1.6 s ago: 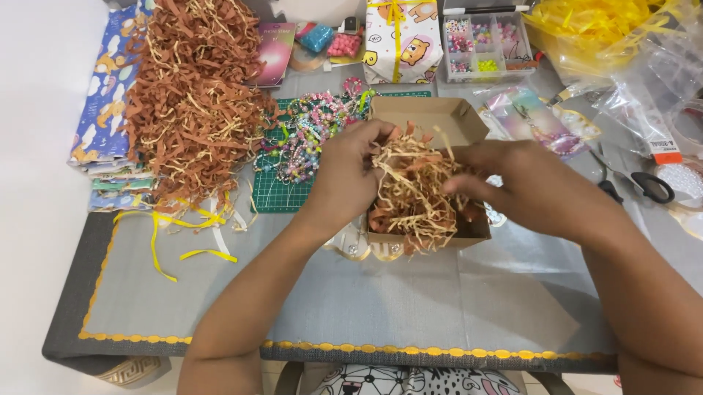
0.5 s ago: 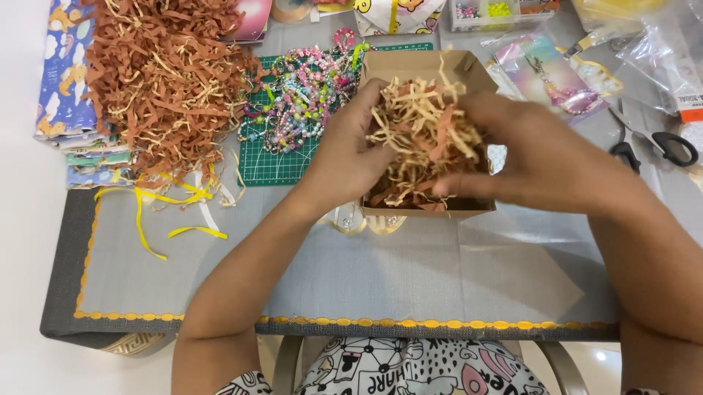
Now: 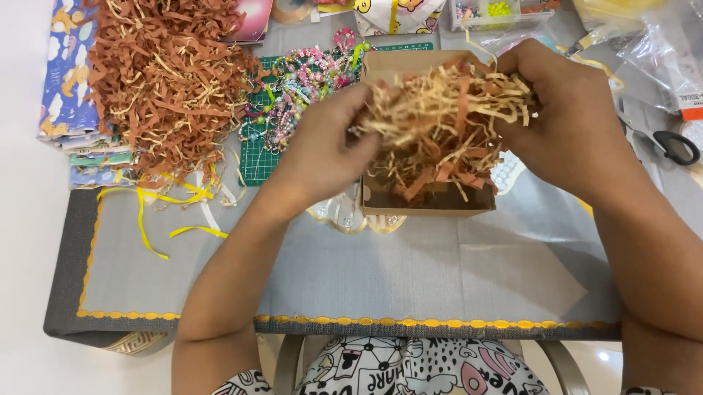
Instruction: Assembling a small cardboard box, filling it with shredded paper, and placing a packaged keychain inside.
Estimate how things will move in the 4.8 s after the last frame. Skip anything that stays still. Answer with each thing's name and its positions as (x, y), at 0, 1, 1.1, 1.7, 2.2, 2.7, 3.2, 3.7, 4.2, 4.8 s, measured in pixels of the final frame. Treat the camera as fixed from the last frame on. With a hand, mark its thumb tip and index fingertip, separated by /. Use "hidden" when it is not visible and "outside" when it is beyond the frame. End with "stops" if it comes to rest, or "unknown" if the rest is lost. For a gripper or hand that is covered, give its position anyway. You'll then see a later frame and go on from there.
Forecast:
handful of brown shredded paper: (442, 126) (429, 123) (434, 118) (437, 139) (432, 146) (441, 138) (430, 157) (430, 141) (411, 150) (410, 149)
left hand: (376, 133)/(396, 114) (373, 123)/(375, 109) (378, 119)/(375, 97) (394, 155)/(401, 163) (393, 147)/(391, 138) (417, 179)/(416, 70) (399, 163)/(392, 140) (415, 128)/(411, 110) (367, 202)/(363, 206) (347, 241)/(337, 222)
right hand: (511, 126)/(502, 84) (500, 136)/(522, 119) (503, 133)/(513, 116) (481, 155)/(462, 130) (481, 140)/(462, 116) (502, 138)/(489, 93) (481, 156)/(466, 147) (433, 189)/(439, 111) (448, 169)/(451, 151) (443, 170)/(455, 149)

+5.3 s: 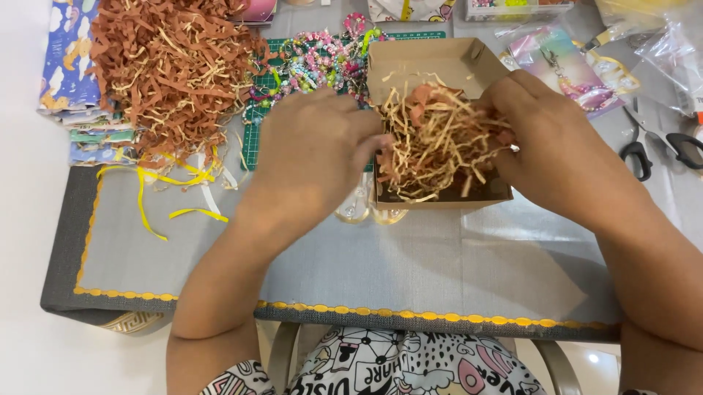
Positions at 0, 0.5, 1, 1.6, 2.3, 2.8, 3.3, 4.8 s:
small brown cardboard box: (439, 129) (437, 124) (425, 141) (425, 141) (425, 141) (425, 141) (425, 141) (453, 124)
handful of brown shredded paper: (437, 140) (439, 146) (444, 155) (412, 147) (434, 148) (419, 159) (418, 153) (449, 158)
left hand: (385, 137)/(362, 146) (437, 185)/(422, 163) (409, 162)/(406, 148) (392, 121)/(403, 94) (361, 156)/(388, 147) (371, 158)/(380, 140) (391, 153)/(393, 134) (304, 155)/(309, 148)
right hand: (519, 149)/(487, 116) (486, 190)/(510, 182) (490, 125)/(465, 121) (412, 193)/(441, 129) (498, 136)/(476, 128) (458, 146)/(444, 119) (423, 180)/(434, 107) (509, 158)/(459, 137)

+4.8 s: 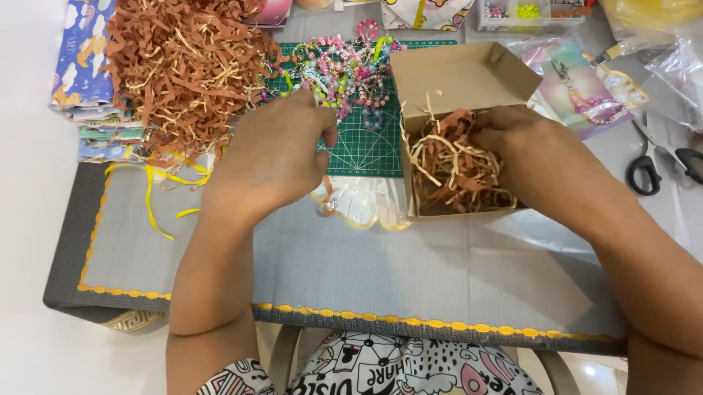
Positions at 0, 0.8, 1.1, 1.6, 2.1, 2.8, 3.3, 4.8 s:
handful of brown shredded paper: (459, 165) (454, 157) (456, 158) (455, 168) (474, 159) (459, 156) (444, 164) (457, 162)
left hand: (317, 157)/(321, 151) (415, 121)/(414, 132) (413, 98)/(417, 87) (403, 118)/(401, 128) (470, 198)/(454, 186) (440, 170)/(417, 127) (426, 163)/(414, 142) (410, 149)/(414, 124)
right hand: (520, 167)/(470, 144) (483, 182)/(468, 175) (511, 177)/(474, 184) (455, 139)/(436, 116) (476, 173)/(479, 144) (474, 160)/(462, 140) (485, 186)/(449, 177) (527, 145)/(522, 137)

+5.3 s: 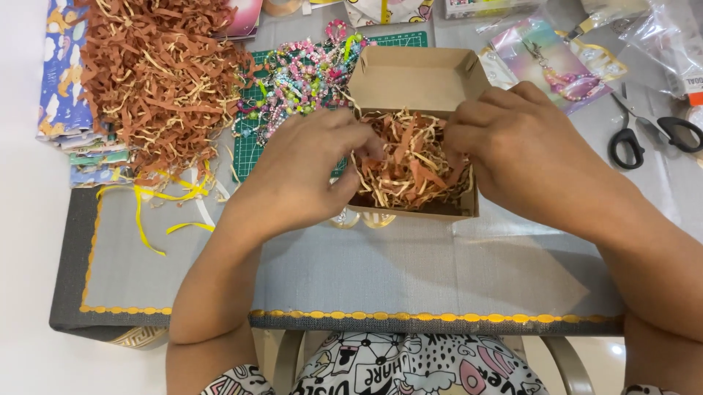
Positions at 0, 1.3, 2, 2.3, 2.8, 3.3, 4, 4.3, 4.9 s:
small brown cardboard box: (417, 134) (417, 134) (417, 134) (417, 134) (415, 122) (418, 124) (419, 119) (416, 120) (422, 128)
handful of brown shredded paper: (409, 159) (416, 166) (393, 165) (407, 161) (415, 155) (402, 144) stops
packaged beaded keychain: (547, 66) (547, 66) (547, 66) (547, 66) (547, 66) (547, 66) (510, 42) (504, 41) (533, 68)
left hand: (350, 171)/(374, 159) (392, 140)/(398, 158) (368, 138)/(371, 135) (391, 163)/(393, 150) (397, 173)/(373, 172) (388, 150)/(366, 87) (387, 211)/(337, 109) stops
right hand: (488, 148)/(464, 162) (477, 136)/(481, 134) (422, 158)/(399, 131) (449, 170)/(454, 172) (452, 171)/(462, 171) (538, 61)/(568, 42) (528, 106)/(567, 43) (528, 107)/(563, 52) (528, 103)/(572, 48)

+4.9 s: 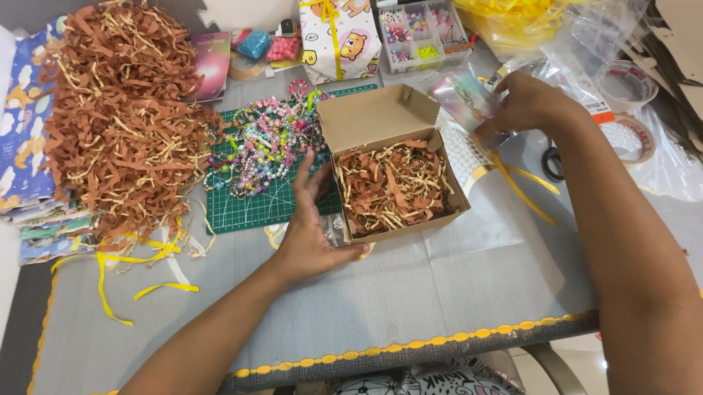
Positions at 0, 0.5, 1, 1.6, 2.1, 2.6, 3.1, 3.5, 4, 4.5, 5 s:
small brown cardboard box: (391, 163) (392, 164) (372, 152) stops
packaged beaded keychain: (472, 106) (496, 70) (378, 230) (377, 263) (373, 268) (362, 248) (336, 209) (342, 220) (349, 230) (349, 231) (339, 219)
left hand: (371, 246)/(310, 153) (372, 242)/(309, 153) (354, 261)/(358, 230) (366, 264)/(371, 236) (363, 248)/(364, 237) (335, 228)/(333, 216) (285, 192)/(275, 183) (291, 201)/(285, 191) (305, 208)/(301, 199) (304, 209)/(301, 200) (291, 200)/(285, 192)
right hand: (473, 138)/(499, 92) (506, 60)/(516, 64) (400, 234)/(406, 181) (421, 237)/(409, 223) (416, 245)/(412, 218) (410, 266)/(401, 230) (401, 265)/(414, 271) (407, 265)/(417, 284) (402, 258)/(414, 269) (399, 263)/(416, 273) (407, 255)/(411, 261)

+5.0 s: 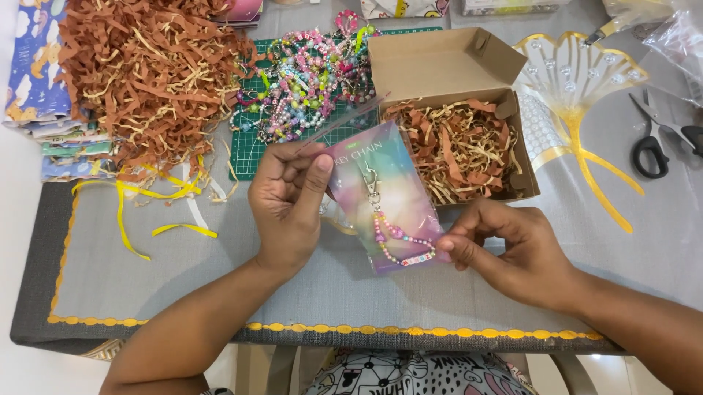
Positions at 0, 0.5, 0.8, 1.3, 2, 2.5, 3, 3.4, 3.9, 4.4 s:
packaged beaded keychain: (381, 195) (384, 206) (413, 258) (416, 263) (413, 270) (393, 294) (434, 246) (471, 135) (453, 144) (444, 149)
left hand: (320, 158)/(314, 147) (327, 161)/(323, 152) (385, 208)/(382, 191) (384, 212)/(388, 198) (394, 229)/(390, 212) (408, 262)/(407, 256) (364, 218)/(388, 192) (389, 206)/(394, 192) (402, 220)/(390, 199) (396, 214)/(385, 197)
right hand: (444, 240)/(447, 248) (439, 253)/(446, 249) (452, 237)/(441, 214) (463, 214)/(459, 192) (477, 225)/(460, 229) (452, 266)/(440, 262) (513, 241)/(506, 227) (540, 145)/(551, 136) (512, 155)/(519, 154) (514, 146)/(513, 147)

